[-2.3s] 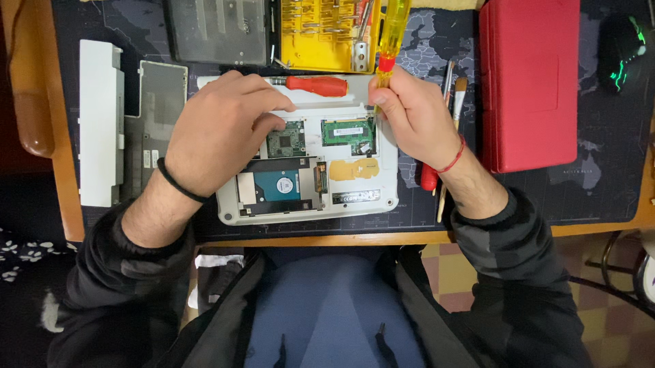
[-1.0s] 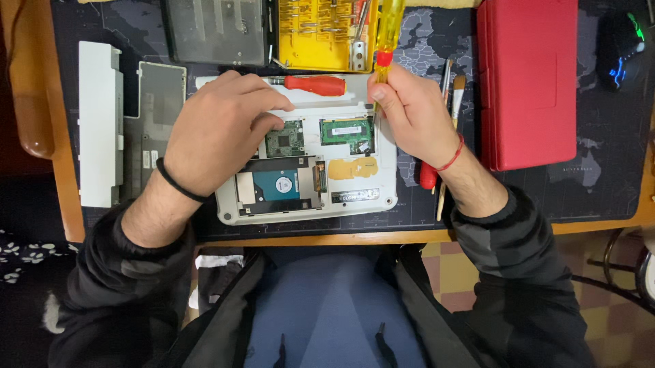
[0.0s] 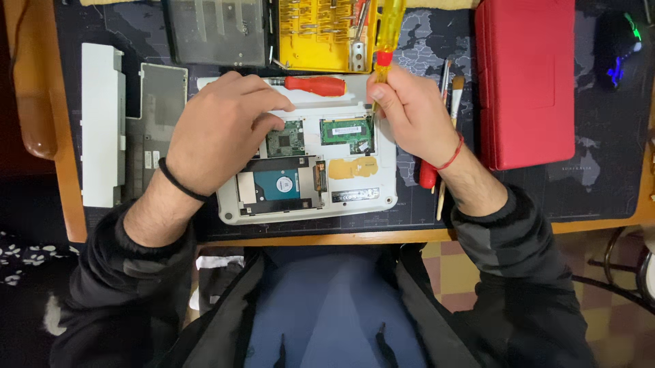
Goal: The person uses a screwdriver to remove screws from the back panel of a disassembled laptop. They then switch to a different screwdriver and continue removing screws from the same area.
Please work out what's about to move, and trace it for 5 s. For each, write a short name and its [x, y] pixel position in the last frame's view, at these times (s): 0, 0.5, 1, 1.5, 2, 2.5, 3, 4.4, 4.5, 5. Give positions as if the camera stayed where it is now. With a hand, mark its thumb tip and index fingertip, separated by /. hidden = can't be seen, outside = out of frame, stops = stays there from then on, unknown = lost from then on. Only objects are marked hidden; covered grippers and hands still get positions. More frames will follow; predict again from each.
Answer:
yellow screwdriver with red collar: [384, 58] [391, 55] [389, 56] [389, 56] [385, 57] [401, 56] [393, 113] [423, 125] [432, 146] [413, 180]
right hand: [378, 86]/[372, 98] [382, 81]/[376, 97] [380, 83]/[376, 98] [382, 83]/[376, 98] [380, 85]/[374, 98] [384, 83]/[372, 97] [352, 123]/[351, 122] [377, 128]/[378, 126] [384, 139]/[387, 141] [367, 160]/[386, 160]

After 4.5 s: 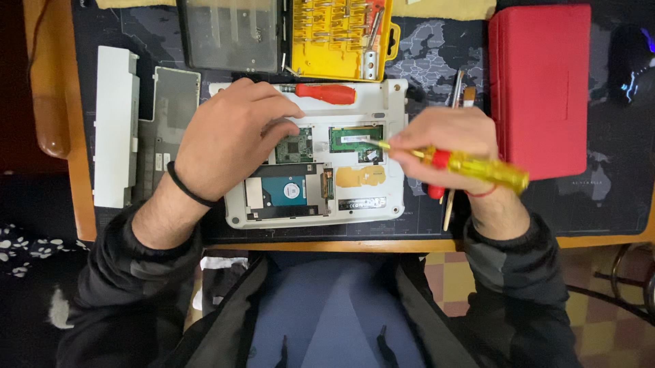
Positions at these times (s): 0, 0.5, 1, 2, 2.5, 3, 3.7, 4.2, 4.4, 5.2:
yellow screwdriver with red collar: [441, 158] [421, 191] [417, 191] [482, 111] [330, 116] [298, 98] [196, 158] [207, 159] stops
left hand: [296, 126]/[296, 118] [298, 124]/[295, 119] [298, 126]/[295, 119] [298, 114]/[295, 112] [298, 117]/[304, 83] [296, 102]/[295, 83] [206, 166]/[192, 148] [210, 151]/[196, 143] [266, 145]/[267, 142] [353, 136]/[350, 132]
right hand: [392, 150]/[395, 152] [375, 170]/[393, 171] [376, 169]/[397, 174] [430, 103]/[428, 91] [344, 121]/[364, 110] [364, 117]/[412, 52] [381, 177]/[378, 163] [401, 164]/[398, 152] [405, 152]/[404, 143] [386, 156]/[392, 125]

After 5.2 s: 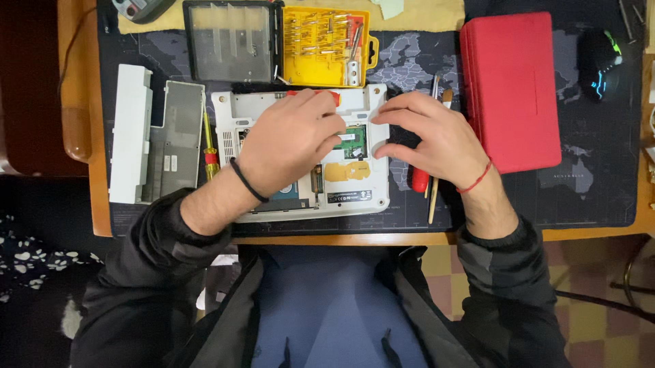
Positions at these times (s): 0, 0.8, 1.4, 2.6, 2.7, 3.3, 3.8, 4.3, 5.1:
left hand: [341, 134]/[338, 130] [330, 126]/[325, 135] [322, 127]/[321, 136] [324, 134]/[319, 133] [316, 136]/[311, 138] [313, 118]/[307, 124] [345, 133]/[339, 145] [256, 84]/[261, 81] [264, 65]/[263, 82]
right hand: [372, 151]/[375, 122] [373, 147]/[375, 125] [373, 147]/[375, 124] [373, 145]/[374, 125] [374, 146]/[375, 126] [373, 144]/[374, 126] [375, 138]/[374, 127] [375, 137]/[374, 121] [313, 108]/[326, 87]

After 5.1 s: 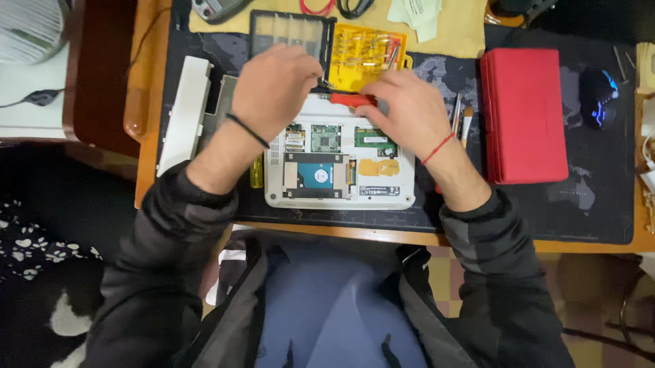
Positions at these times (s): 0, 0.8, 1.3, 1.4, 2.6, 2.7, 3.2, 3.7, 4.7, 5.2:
red-handled bit screwdriver: [349, 99] [369, 94] [369, 95] [368, 94] [370, 98] [370, 100] [368, 106] [366, 105] [374, 91] [374, 90]
small metal screwdriver bit: hidden hidden hidden hidden [349, 82] [353, 82] [351, 80] [343, 69] hidden hidden
left hand: [315, 70]/[311, 85] [326, 84]/[321, 81] [325, 83]/[320, 77] [321, 86]/[319, 77] [352, 90]/[342, 59] [350, 92]/[345, 63] [352, 92]/[347, 69] [346, 78]/[341, 63] [314, 88]/[319, 82] [327, 84]/[324, 86]
right hand: [353, 110]/[365, 94] [383, 104]/[382, 91] [382, 105]/[382, 92] [382, 105]/[383, 92] [381, 108]/[374, 93] [377, 110]/[373, 94] [374, 119]/[373, 99] [371, 122]/[374, 105] [381, 107]/[383, 92] [381, 106]/[384, 93]

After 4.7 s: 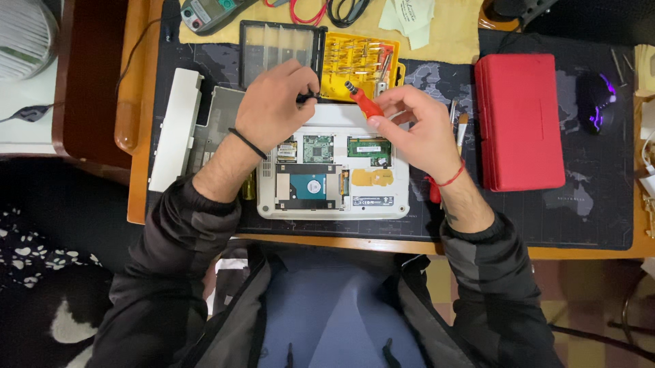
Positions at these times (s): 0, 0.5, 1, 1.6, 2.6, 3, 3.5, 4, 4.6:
left hand: [306, 99]/[311, 93] [319, 94]/[317, 95] [323, 65]/[321, 64] [308, 63]/[323, 61] [297, 88]/[321, 82] [295, 89]/[321, 84] [294, 63]/[300, 67] [309, 61]/[312, 58] [310, 53]/[305, 63]

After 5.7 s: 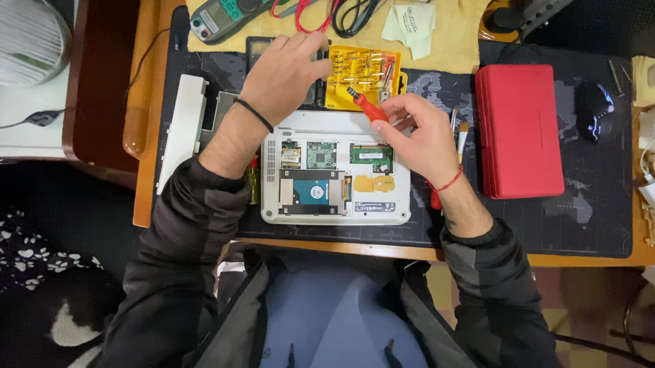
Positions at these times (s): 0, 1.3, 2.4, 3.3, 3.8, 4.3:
left hand: [312, 63]/[321, 73] [320, 79]/[319, 72] [317, 59]/[316, 71] [318, 81]/[321, 67] [311, 69]/[312, 73] [307, 73]/[315, 83]

